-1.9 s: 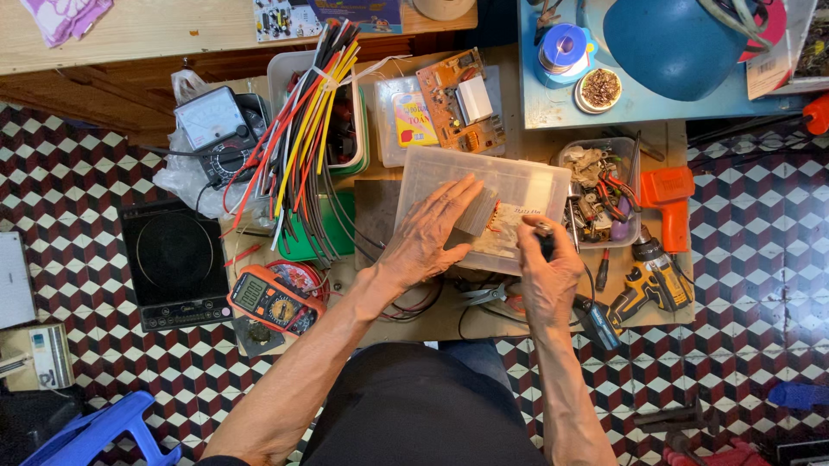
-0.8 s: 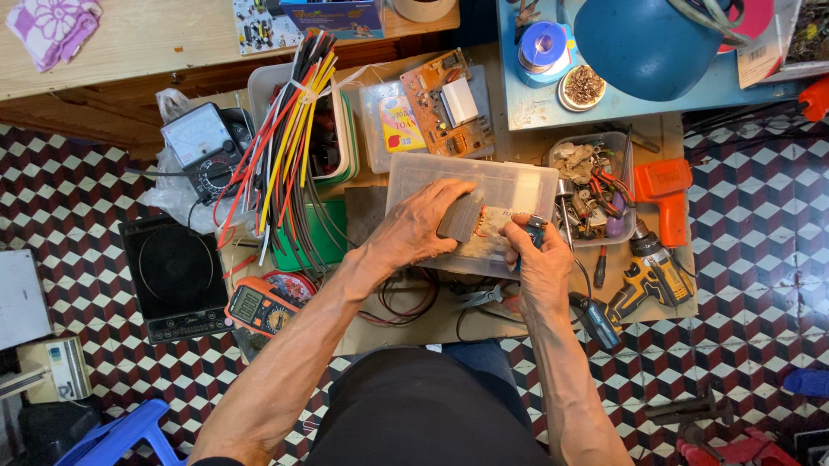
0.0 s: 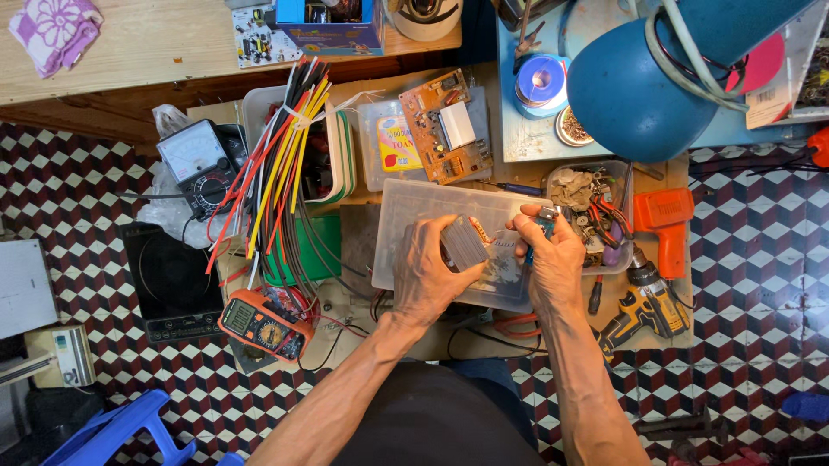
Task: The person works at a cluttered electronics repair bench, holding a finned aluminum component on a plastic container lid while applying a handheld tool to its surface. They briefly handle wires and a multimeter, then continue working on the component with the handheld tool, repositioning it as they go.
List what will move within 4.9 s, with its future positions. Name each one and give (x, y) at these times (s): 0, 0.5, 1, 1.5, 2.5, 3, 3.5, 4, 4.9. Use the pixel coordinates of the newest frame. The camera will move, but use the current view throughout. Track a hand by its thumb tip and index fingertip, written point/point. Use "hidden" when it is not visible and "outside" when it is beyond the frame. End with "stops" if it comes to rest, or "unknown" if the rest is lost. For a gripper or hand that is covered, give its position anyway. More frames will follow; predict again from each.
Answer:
gray finned metal component (transformer): (465, 242) (466, 245) (463, 249) (464, 248) (463, 239) (468, 229) (467, 225) (472, 223) (483, 220)
blue lighter: (540, 229) (532, 251) (526, 213) (523, 216) (531, 226) (539, 220) (556, 222) (562, 219) (528, 249)
left hand: (481, 266)/(450, 219) (450, 213)/(446, 190) (480, 216)/(486, 224) (484, 225)/(472, 229) (479, 199)/(469, 202) (484, 184)/(473, 189) (474, 238)/(444, 185) (482, 251)/(460, 195) (496, 246)/(469, 195)
right hand: (522, 219)/(525, 210) (524, 225)/(519, 225) (507, 207)/(506, 213) (506, 198)/(501, 209) (506, 224)/(512, 216) (516, 217)/(523, 208) (530, 218)/(537, 214) (537, 213)/(543, 211) (535, 223)/(520, 244)

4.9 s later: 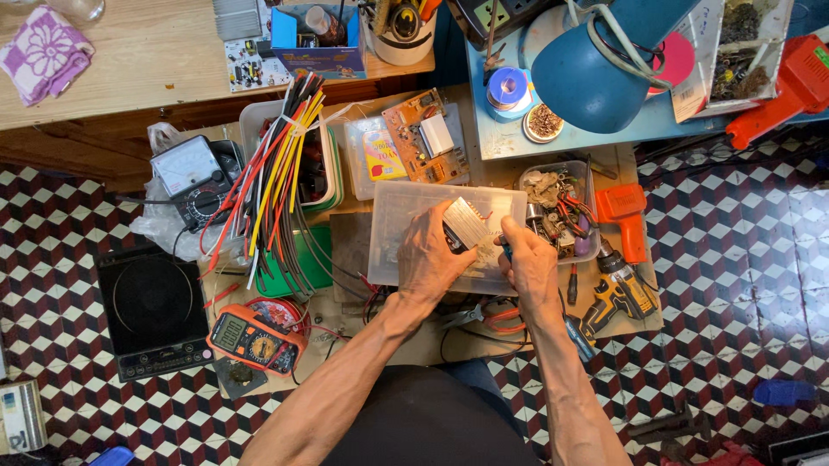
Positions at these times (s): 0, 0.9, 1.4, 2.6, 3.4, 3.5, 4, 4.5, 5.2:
blue lighter: (506, 249) (507, 234) hidden hidden (493, 241) (493, 241) (503, 239) (526, 264) (512, 237)
left hand: (478, 248)/(449, 201) (481, 248)/(455, 202) (479, 255)/(451, 204) (478, 251)/(476, 223) (482, 249)/(483, 189) (483, 251)/(481, 185) (481, 252)/(479, 184) (478, 252)/(477, 221) (477, 253)/(472, 229)
right hand: (511, 224)/(499, 245) (523, 213)/(524, 224) (513, 220)/(496, 217) (505, 236)/(502, 234) (507, 222)/(507, 236) (508, 221)/(509, 235) (521, 219)/(517, 232) (545, 247)/(534, 250) (496, 233)/(503, 227)

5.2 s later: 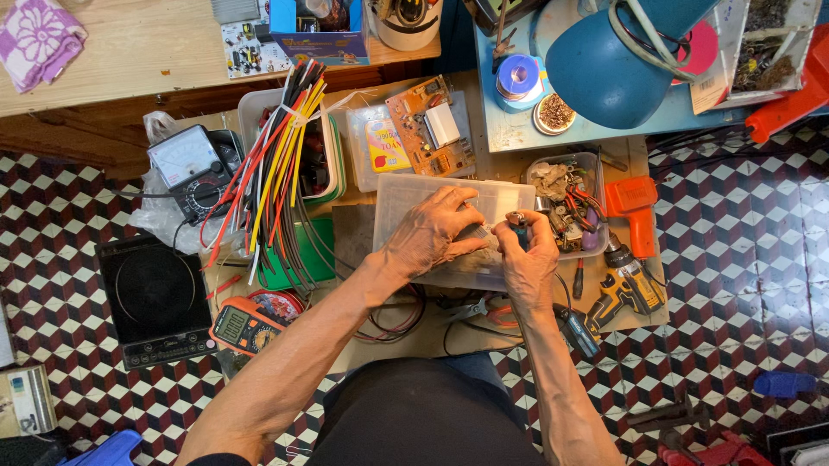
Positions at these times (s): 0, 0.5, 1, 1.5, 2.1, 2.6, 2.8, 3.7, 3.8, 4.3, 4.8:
gray finned metal component (transformer): (469, 230) (469, 230) (469, 223) (455, 210) (447, 225) (447, 223) (446, 222) (445, 225) stops
blue lighter: (519, 232) (518, 228) (505, 245) (491, 263) stops
left hand: (482, 246)/(477, 222) (483, 247)/(476, 221) (484, 238)/(479, 214) (467, 224)/(463, 203) (451, 237)/(449, 206) (456, 243)/(449, 186) (456, 243)/(449, 188) (458, 249)/(439, 195) (459, 249)/(441, 195) (456, 253)/(443, 204) (458, 251)/(447, 210)
right hand: (501, 225)/(509, 220) (496, 223)/(504, 215) (567, 304)/(569, 292) (479, 259)/(483, 235) (466, 211)/(468, 202) (466, 222)/(470, 209) (469, 226)/(469, 213) (464, 223)/(464, 225) (463, 225)/(463, 226) (460, 226)/(463, 229) (470, 242)/(463, 226)

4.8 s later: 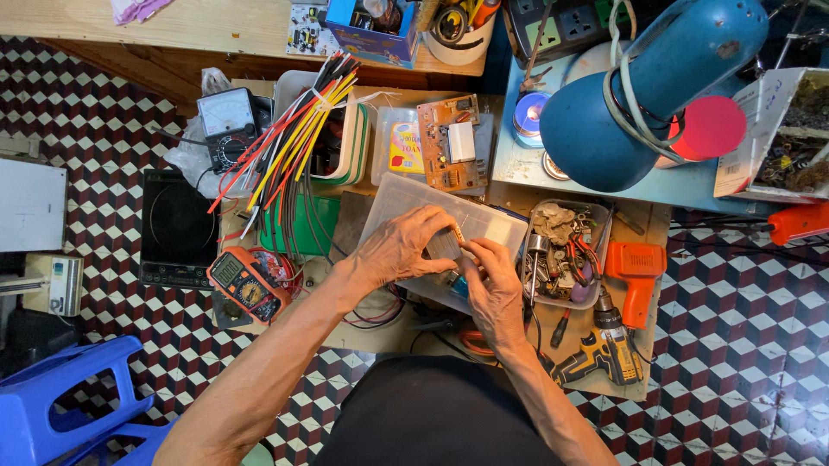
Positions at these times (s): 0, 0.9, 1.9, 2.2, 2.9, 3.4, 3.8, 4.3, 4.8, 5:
gray finned metal component (transformer): (444, 243) (447, 234) (460, 213) (472, 217) (488, 223) (468, 225) (462, 219) (442, 221) (449, 224) (450, 230)
blue lighter: (460, 285) (460, 285) (466, 283) (469, 285) (477, 287) (470, 289) (466, 288) (471, 283) (466, 282) (471, 288)
left hand: (451, 267)/(451, 225) (456, 238)/(442, 181) (441, 216)/(437, 203) (449, 214)/(451, 210) (498, 248)/(496, 176) (485, 219)/(442, 156) (456, 222)/(488, 226) (422, 220)/(448, 194) (450, 245)/(458, 190) (450, 252)/(455, 196)
right hand: (465, 262)/(463, 245) (497, 259)/(502, 231) (482, 279)/(486, 253) (486, 281)/(492, 259) (493, 281)/(514, 259) (481, 287)/(490, 265) (469, 287)/(470, 264) (468, 276)/(475, 257) (481, 257)/(491, 244) (487, 230)/(484, 224)

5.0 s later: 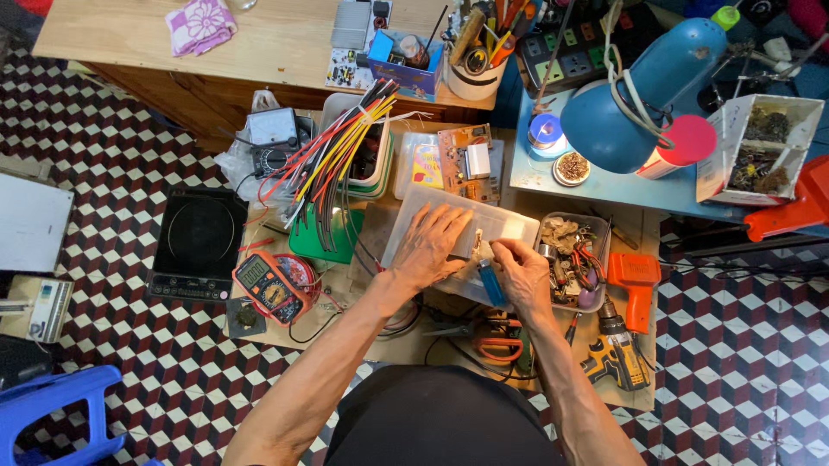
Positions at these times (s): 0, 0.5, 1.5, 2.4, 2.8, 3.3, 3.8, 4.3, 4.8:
small pale green card: hidden hidden hidden hidden hidden (360, 278) (391, 300) (323, 400) (369, 327)
left hand: (461, 267)/(468, 213) (469, 265)/(483, 217) (470, 293)/(474, 271) (378, 265)/(376, 260) (350, 263)/(355, 264) (355, 278)/(358, 278) (387, 324)/(388, 321) (300, 414)/(310, 400) (350, 322)/(358, 321)
right hand: (496, 245)/(492, 242) (501, 236)/(493, 244) (533, 257)/(527, 260) (485, 327)/(481, 320) (495, 337)/(489, 333) (477, 330)/(472, 327) (391, 306)/(391, 303) (366, 378)/(358, 358) (402, 301)/(404, 292)

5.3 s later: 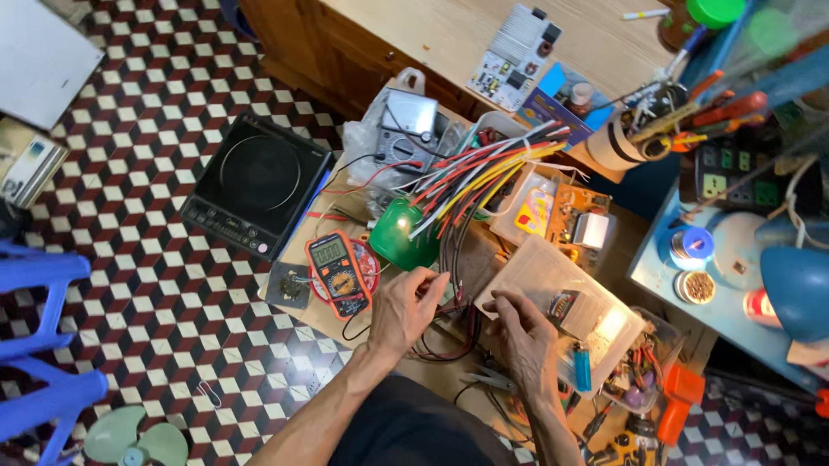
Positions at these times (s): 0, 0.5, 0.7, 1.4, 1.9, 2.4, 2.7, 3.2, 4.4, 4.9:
orange-handled scissors: (514, 392) (514, 392) (514, 392) (512, 390) (517, 444) (488, 283) (470, 267) (470, 265) (469, 287) (481, 266)
small pale green card: (406, 310) (432, 287) stops
left hand: (441, 280)/(435, 274) (418, 206)/(414, 203) (409, 192)/(401, 189) (405, 204)/(404, 200) (435, 214)/(429, 208) (431, 190)/(433, 187) (419, 199)/(422, 197) (420, 205)/(421, 203) (421, 202)/(418, 203) (424, 203)/(424, 194)
right hand: (504, 303)/(494, 296) (593, 447)/(581, 436) (587, 458)/(577, 451) (519, 401)/(521, 373) (502, 432)/(515, 409) (461, 294)/(453, 308) (452, 285)/(441, 300) (446, 287)/(440, 302) (445, 297)/(433, 304) (462, 277)/(448, 296)

